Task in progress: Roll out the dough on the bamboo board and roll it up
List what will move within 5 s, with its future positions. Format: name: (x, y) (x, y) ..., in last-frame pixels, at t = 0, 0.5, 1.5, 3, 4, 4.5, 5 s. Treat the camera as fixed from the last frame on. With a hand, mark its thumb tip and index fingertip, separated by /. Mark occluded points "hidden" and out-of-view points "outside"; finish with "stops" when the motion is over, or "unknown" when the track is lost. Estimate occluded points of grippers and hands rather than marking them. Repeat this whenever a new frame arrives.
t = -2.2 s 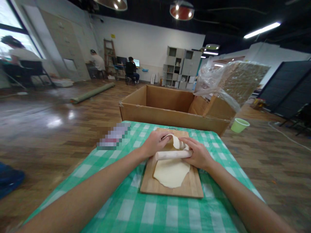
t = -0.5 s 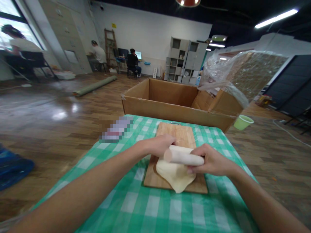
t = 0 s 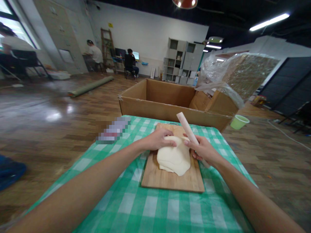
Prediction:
pale dough sheet: (174, 156) (175, 157) (178, 159) (174, 159) (173, 152) (174, 149) (176, 148)
wooden rolling pin: (192, 138) (195, 138) (206, 150) (202, 158) stops
left hand: (179, 145)/(172, 145) (177, 144)/(171, 149) (180, 142)/(177, 144) (170, 130)/(169, 140) (169, 129)/(164, 139) (170, 133)/(169, 131) (173, 129)/(174, 138)
right hand: (184, 143)/(183, 138) (184, 142)/(189, 145) (197, 143)/(203, 150) (173, 136)/(175, 144) (181, 132)/(184, 143) (182, 130)/(188, 143) (177, 130)/(177, 138)

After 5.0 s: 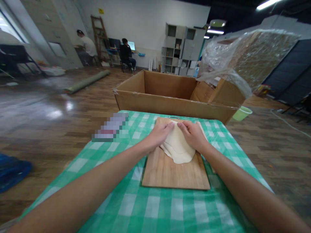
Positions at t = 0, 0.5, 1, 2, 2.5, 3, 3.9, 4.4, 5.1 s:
pale dough sheet: (177, 144) (176, 144) (177, 143) (177, 149) (178, 147) (182, 142) (182, 145) (181, 143) (186, 140)
left hand: (174, 123)/(176, 132) (171, 122)/(172, 130) (172, 119)/(174, 129) (179, 124)/(177, 135) (179, 127)/(178, 134) (179, 128)/(178, 129) (183, 136)/(182, 136) (178, 131)/(177, 131) (186, 139)/(183, 139)
right hand: (178, 124)/(179, 132) (177, 123)/(176, 133) (180, 119)/(177, 129) (178, 121)/(173, 127) (180, 123)/(180, 131) (182, 122)/(183, 127) (183, 119)/(189, 132) (185, 120)/(188, 131) (191, 115)/(195, 130)

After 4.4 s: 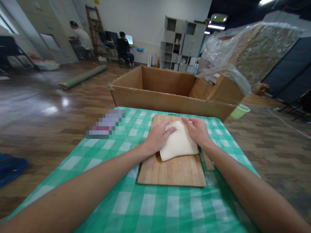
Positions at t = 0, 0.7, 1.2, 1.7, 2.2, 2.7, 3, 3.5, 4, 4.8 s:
left hand: (175, 129)/(175, 128) (184, 137)/(181, 137) (183, 132)/(181, 133) (177, 122)/(178, 131) (178, 123)/(178, 123) (171, 117)/(175, 123) (172, 124)/(173, 123) (171, 122)/(172, 124) (174, 129)/(174, 125) (167, 133)/(169, 130)
right hand: (183, 118)/(186, 129) (189, 112)/(193, 128) (183, 116)/(188, 129) (174, 123)/(181, 131) (179, 118)/(181, 127) (178, 117)/(174, 123) (178, 122)/(175, 124) (178, 127)/(175, 125) (174, 129)/(172, 125) (176, 135)/(169, 129)

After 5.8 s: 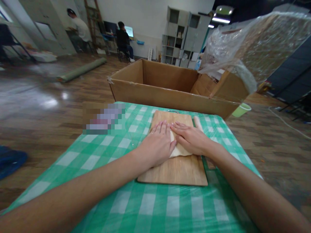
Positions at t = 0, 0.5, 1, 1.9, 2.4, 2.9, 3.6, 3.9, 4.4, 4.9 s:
pale dough sheet: (176, 144) (179, 141) (177, 143) (171, 140) (170, 143) (168, 144) (167, 145) (167, 144) (166, 146) (171, 143)
left hand: (176, 140)/(170, 126) (166, 133)/(168, 126) (175, 126)/(173, 127) (172, 128)/(169, 133) (167, 131)/(172, 130) (167, 129)/(167, 132) (165, 128)/(163, 131) (161, 128)/(159, 133) (163, 128)/(161, 134) (170, 132)/(171, 130)
right hand: (176, 136)/(167, 127) (184, 126)/(175, 118) (184, 129)/(177, 125) (175, 127)/(173, 126) (176, 133)/(167, 130) (172, 139)/(167, 131) (168, 141)/(162, 129) (167, 140)/(163, 130) (165, 144)/(162, 130) (180, 135)/(180, 134)

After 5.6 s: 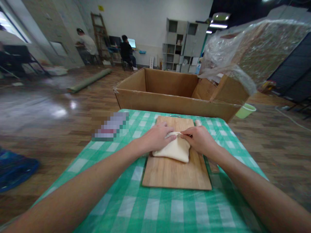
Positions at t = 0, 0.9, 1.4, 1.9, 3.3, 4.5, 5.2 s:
pale dough sheet: (174, 148) (177, 148) (177, 149) (177, 150) (175, 148) (180, 153) (180, 154)
left hand: (176, 136)/(174, 135) (186, 159)/(181, 135) (188, 164)/(184, 137) (188, 163)/(185, 136) (158, 148)/(167, 140) (176, 139)/(181, 138) (175, 138)/(173, 142)
right hand: (183, 135)/(182, 139) (195, 137)/(190, 139) (189, 140)/(188, 144) (190, 142)/(188, 143) (184, 142)/(187, 139) (179, 134)/(179, 135) (179, 139)/(176, 137)

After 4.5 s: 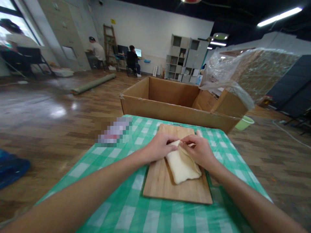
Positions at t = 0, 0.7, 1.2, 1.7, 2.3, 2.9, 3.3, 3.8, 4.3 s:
left hand: (178, 148)/(183, 147) (177, 147)/(175, 151) (177, 146)/(176, 151) (180, 147)/(180, 141) (176, 146)/(179, 145) (170, 146)/(173, 146) (171, 147)/(170, 148) (170, 147)/(172, 144) (176, 147)/(176, 149)
right hand: (181, 143)/(181, 144) (181, 148)/(178, 146) (182, 146)/(178, 150) (181, 146)/(180, 144) (184, 146)/(182, 148) (184, 144)/(184, 147) (180, 146)/(177, 148) (180, 151)/(170, 145) (186, 142)/(184, 143)

